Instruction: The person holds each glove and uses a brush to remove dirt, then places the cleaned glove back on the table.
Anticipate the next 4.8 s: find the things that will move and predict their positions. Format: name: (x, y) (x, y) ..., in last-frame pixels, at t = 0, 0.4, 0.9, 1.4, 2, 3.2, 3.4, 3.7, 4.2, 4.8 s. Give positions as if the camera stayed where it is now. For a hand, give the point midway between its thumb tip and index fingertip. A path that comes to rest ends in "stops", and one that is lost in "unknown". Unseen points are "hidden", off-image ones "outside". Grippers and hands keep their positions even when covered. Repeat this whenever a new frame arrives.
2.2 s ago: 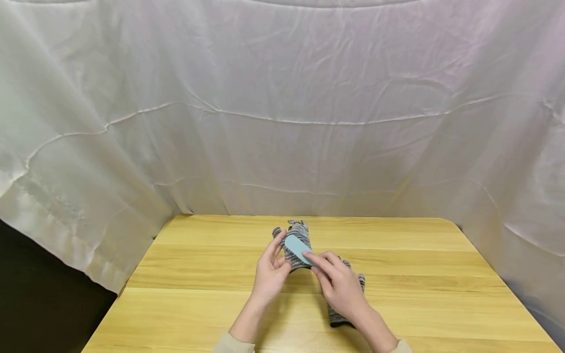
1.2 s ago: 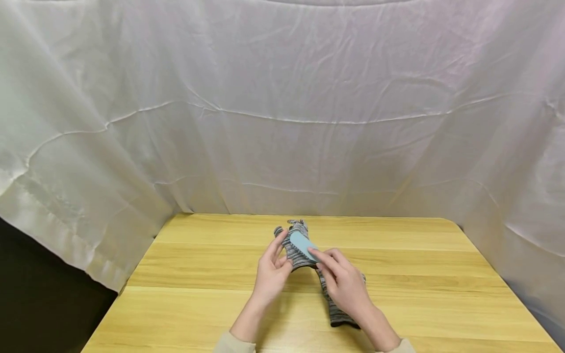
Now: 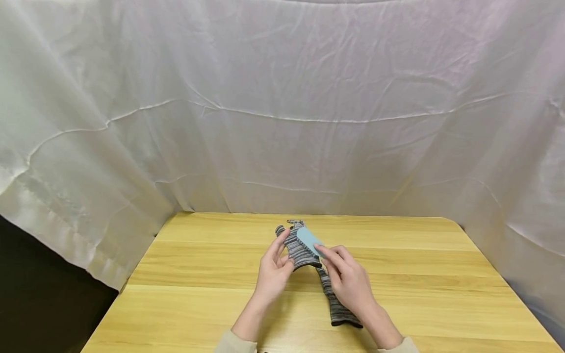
light blue cleaning brush: (313, 244) (327, 236) (335, 230) (357, 232) (382, 246) (400, 251) (402, 251) (402, 252) (402, 251) (396, 239)
gray striped knit glove: (297, 246) (298, 244) (293, 241) (270, 242) (237, 262) (212, 281) stops
left hand: (292, 245) (289, 244) (283, 241) (260, 241) (229, 258) (204, 288) (205, 291) (206, 291) (202, 284) (226, 260)
right hand: (323, 254) (333, 247) (343, 241) (364, 243) (388, 255) (407, 261) (408, 261) (408, 262) (409, 260) (402, 251)

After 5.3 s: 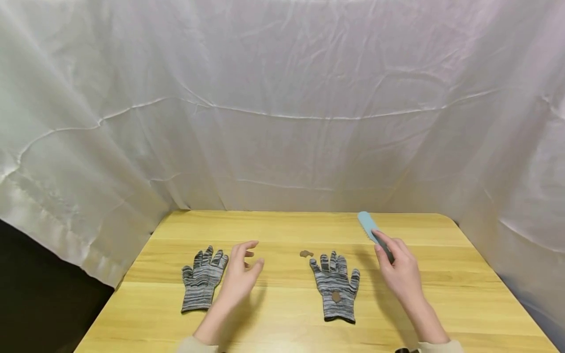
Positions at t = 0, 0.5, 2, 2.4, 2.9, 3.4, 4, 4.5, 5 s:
light blue cleaning brush: (372, 229) (360, 232) (359, 240) (358, 240) (358, 241) (359, 240) (361, 238) (361, 235) (356, 230)
gray striped knit glove: (335, 286) (335, 286) (339, 289) (337, 289) (335, 288) (331, 286) (331, 283) (325, 275) (315, 258)
small brown dirt patch: (336, 296) (336, 296) (336, 298) (334, 297) (331, 294) (328, 290) (328, 284) (323, 275) (313, 259)
left hand: (263, 251) (297, 260) (336, 286) (335, 289) (333, 288) (331, 286) (331, 281) (324, 270) (313, 256)
right hand: (377, 239) (365, 240) (366, 246) (365, 247) (365, 247) (366, 247) (367, 246) (367, 243) (363, 240)

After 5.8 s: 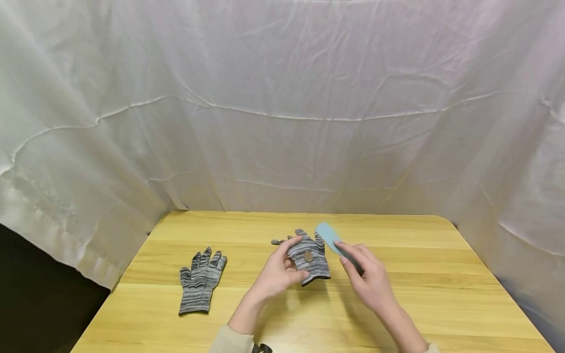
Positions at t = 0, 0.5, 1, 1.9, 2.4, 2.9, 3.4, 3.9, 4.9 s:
light blue cleaning brush: (334, 240) (321, 249) (313, 257) (313, 259) (317, 254) (320, 250) (312, 258) (314, 258) (325, 244)
right hand: (341, 252) (329, 259) (322, 266) (321, 268) (326, 264) (328, 261) (322, 268) (322, 267) (334, 257)

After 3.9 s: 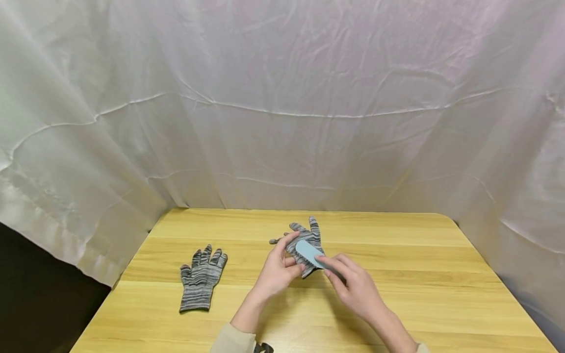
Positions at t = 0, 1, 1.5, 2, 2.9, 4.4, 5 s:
light blue cleaning brush: (314, 256) (326, 242) (316, 255) (318, 254) (319, 252) (315, 255) (310, 258)
right hand: (323, 265) (334, 255) (325, 264) (326, 263) (329, 261) (325, 265) (320, 268)

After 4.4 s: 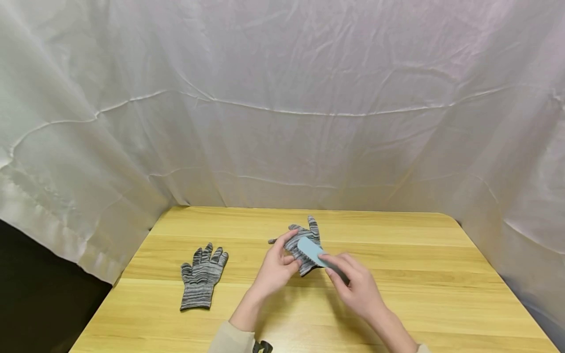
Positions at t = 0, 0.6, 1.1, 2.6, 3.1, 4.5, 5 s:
light blue cleaning brush: (316, 254) (311, 258) (313, 257) (331, 243) (314, 255) (321, 252) (329, 247)
right hand: (326, 264) (321, 268) (323, 267) (339, 254) (325, 266) (331, 261) (339, 256)

